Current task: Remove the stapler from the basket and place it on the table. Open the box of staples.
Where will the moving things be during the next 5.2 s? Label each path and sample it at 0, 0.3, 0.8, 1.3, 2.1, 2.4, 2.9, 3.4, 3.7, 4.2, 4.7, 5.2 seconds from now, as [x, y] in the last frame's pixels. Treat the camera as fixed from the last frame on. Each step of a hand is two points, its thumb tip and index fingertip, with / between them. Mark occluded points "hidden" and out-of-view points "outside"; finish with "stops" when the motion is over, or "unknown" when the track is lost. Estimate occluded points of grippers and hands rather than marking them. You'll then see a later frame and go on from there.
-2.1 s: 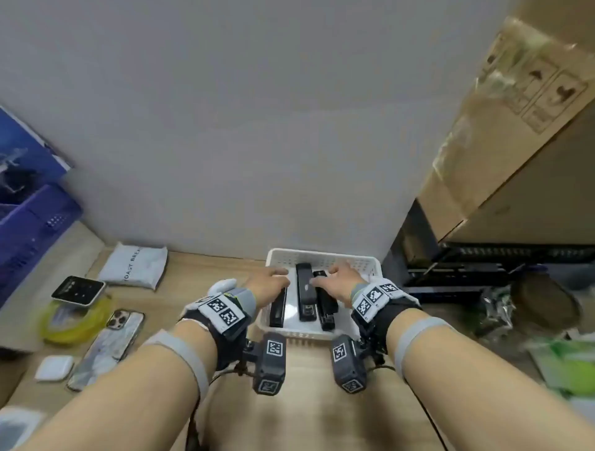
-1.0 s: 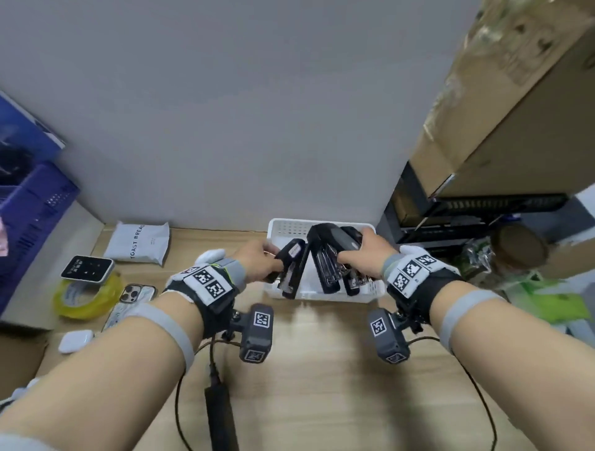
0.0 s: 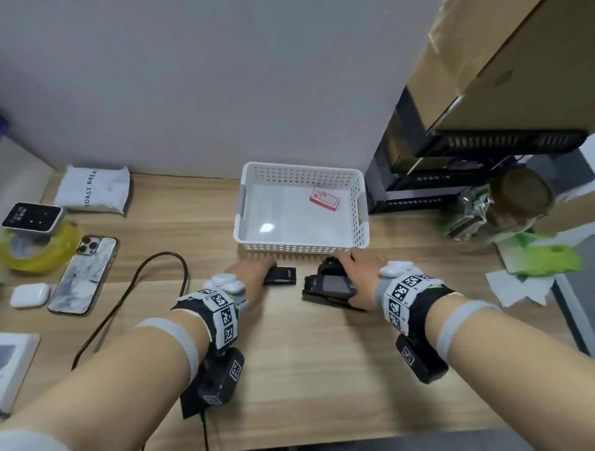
glossy black stapler: [333, 267] [338, 269] [336, 267] [364, 268] stops
red and white staple box: [324, 199] [324, 199] [324, 199] [321, 197] [273, 237] [268, 304] [275, 321] [329, 326] [319, 317] [341, 327] [346, 322] [346, 322]
left hand: [256, 280]/[273, 271] [258, 283]/[273, 270] [256, 280]/[267, 273] [253, 286]/[251, 260] [255, 290]/[247, 272] [253, 285]/[246, 262] [242, 276]/[240, 268] [295, 296]/[303, 295] [300, 295]/[302, 298] [331, 337]/[333, 323] [338, 337]/[343, 315] [324, 332]/[334, 313]
right hand: [350, 298]/[338, 256] [343, 301]/[347, 264] [344, 311]/[339, 256] [324, 207]/[319, 190] [273, 250]/[266, 224] [269, 322]/[259, 294] [288, 337]/[277, 322] [334, 344]/[329, 325] [329, 333]/[320, 316] [348, 338]/[341, 324] [353, 332]/[350, 322] [357, 334]/[352, 314]

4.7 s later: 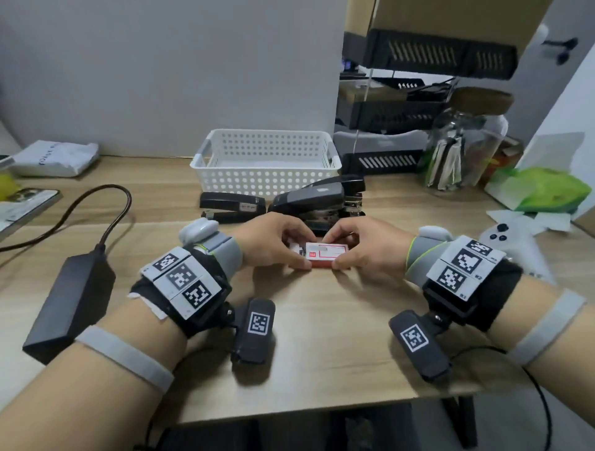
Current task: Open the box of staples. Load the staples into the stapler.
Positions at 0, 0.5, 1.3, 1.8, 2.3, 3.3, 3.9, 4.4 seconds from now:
large grey-topped stapler: [311, 205] [311, 205] [296, 206] [290, 209] [264, 216] [227, 193] stops
bunch of silver staple strips: hidden hidden hidden hidden hidden [314, 238] [305, 246] [305, 252]
left hand: [311, 266]/[317, 241] [293, 263]/[306, 242] [274, 201]/[272, 185] [297, 215]/[292, 198] [235, 184]/[222, 165] [305, 237]/[309, 242] [294, 257]/[306, 253] [298, 262]/[306, 257]
right hand: [333, 267]/[326, 248] [338, 266]/[329, 244] [316, 198]/[316, 185] [303, 231]/[296, 212] [312, 235]/[304, 218] [322, 231]/[311, 232] [320, 233]/[307, 233] [315, 232]/[304, 231]

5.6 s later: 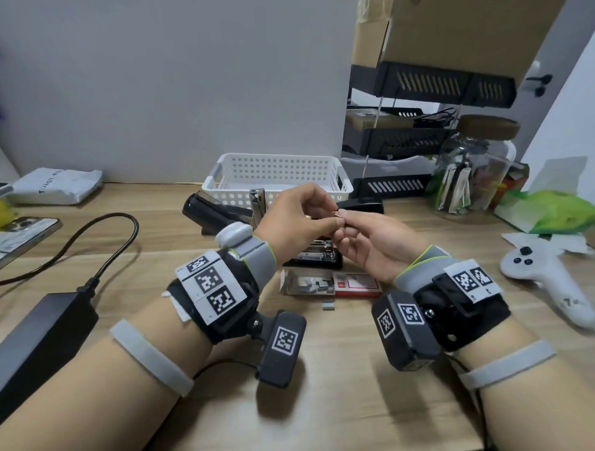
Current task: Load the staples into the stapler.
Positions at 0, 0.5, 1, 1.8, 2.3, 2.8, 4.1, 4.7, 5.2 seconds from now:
bunch of silver staple strips: [336, 215] [331, 213] [321, 236] [313, 232] [319, 236] [311, 240] [296, 245] stops
left hand: [340, 222]/[332, 211] [338, 226]/[348, 229] [331, 219]/[337, 227] [325, 228]/[324, 228] [305, 235]/[320, 227] [296, 239]/[312, 236] [296, 245]/[310, 248] [292, 229]/[298, 249] [288, 223]/[292, 247]
right hand: [338, 209]/[332, 214] [333, 214]/[332, 214] [331, 225]/[330, 221] [328, 233]/[328, 228] [325, 240]/[326, 236] [319, 246]/[325, 243] [298, 244]/[307, 245] [315, 233]/[317, 230] [305, 246]/[310, 242]

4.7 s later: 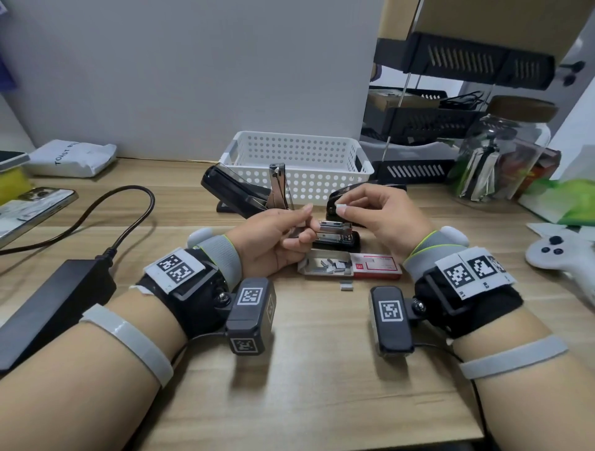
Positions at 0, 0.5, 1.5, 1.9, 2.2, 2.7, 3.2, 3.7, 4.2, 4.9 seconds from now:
left hand: [312, 207]/[318, 227] [308, 200]/[312, 224] [310, 205]/[331, 223] [314, 209]/[329, 236] [321, 217]/[326, 227] [312, 208]/[301, 222] [310, 205]/[294, 221] [312, 206]/[298, 222] [310, 213]/[298, 223] [311, 213]/[302, 222]
right hand: [335, 212]/[337, 209] [324, 226]/[329, 221] [341, 208]/[331, 217] [326, 209]/[326, 202] [314, 229]/[314, 222] [329, 208]/[332, 207] [316, 221]/[321, 219] [316, 226]/[322, 223] [325, 195]/[325, 211] [329, 200]/[318, 223]

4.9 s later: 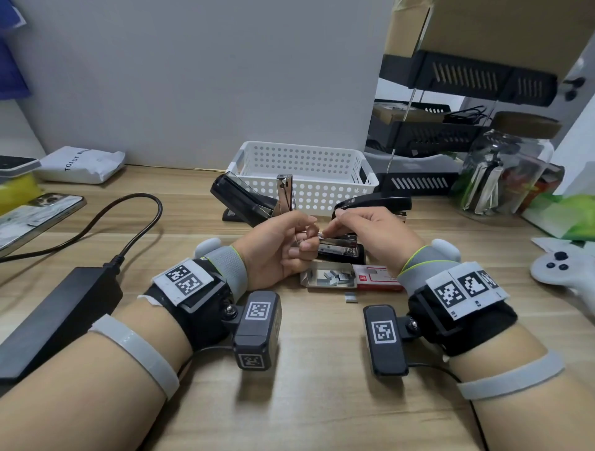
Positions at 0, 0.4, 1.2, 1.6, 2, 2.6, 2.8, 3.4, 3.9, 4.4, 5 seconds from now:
bunch of silver staple strips: [307, 232] [303, 247] [308, 250] [295, 251] [293, 252] [294, 252] [294, 252] [296, 251] [302, 248] [305, 240] [307, 237]
left hand: [317, 224]/[308, 234] [296, 247]/[328, 232] [310, 263]/[339, 236] [282, 258]/[316, 242] [283, 256]/[308, 250] [293, 252]/[313, 248] [295, 248]/[312, 246] [300, 242]/[312, 247] [304, 244]/[310, 253] [304, 242]/[314, 238] [308, 239]/[313, 238]
right hand: [334, 211]/[324, 234] [330, 213]/[327, 221] [308, 249]/[310, 245] [325, 220]/[329, 220] [318, 237]/[321, 235] [329, 212]/[331, 214] [329, 215]/[321, 227] [314, 213]/[310, 229] [337, 208]/[331, 214] [311, 240]/[309, 236] [311, 238]/[315, 238]

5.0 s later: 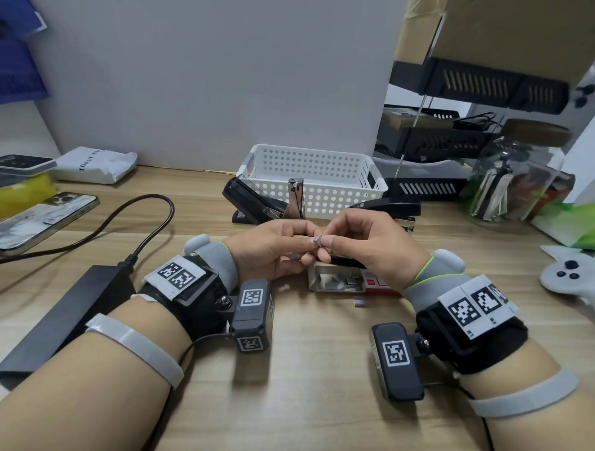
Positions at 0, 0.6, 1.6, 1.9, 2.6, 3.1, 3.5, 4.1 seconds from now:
large grey-topped stapler: [288, 218] [288, 218] [288, 218] [288, 218] [298, 234] [301, 235] [316, 233] [340, 247]
left hand: [318, 243]/[323, 241] [319, 234]/[321, 241] [310, 222]/[297, 239] [311, 223]/[300, 240] [243, 182]/[221, 213] [249, 180]/[250, 188] [328, 188]/[327, 171] [362, 243]/[367, 225]
right hand: [321, 242]/[325, 242] [325, 238]/[331, 232] [321, 238]/[327, 236] [319, 241]/[326, 239] [334, 220]/[320, 237] [345, 243]/[346, 244] [369, 216]/[355, 235] [360, 225]/[355, 233]

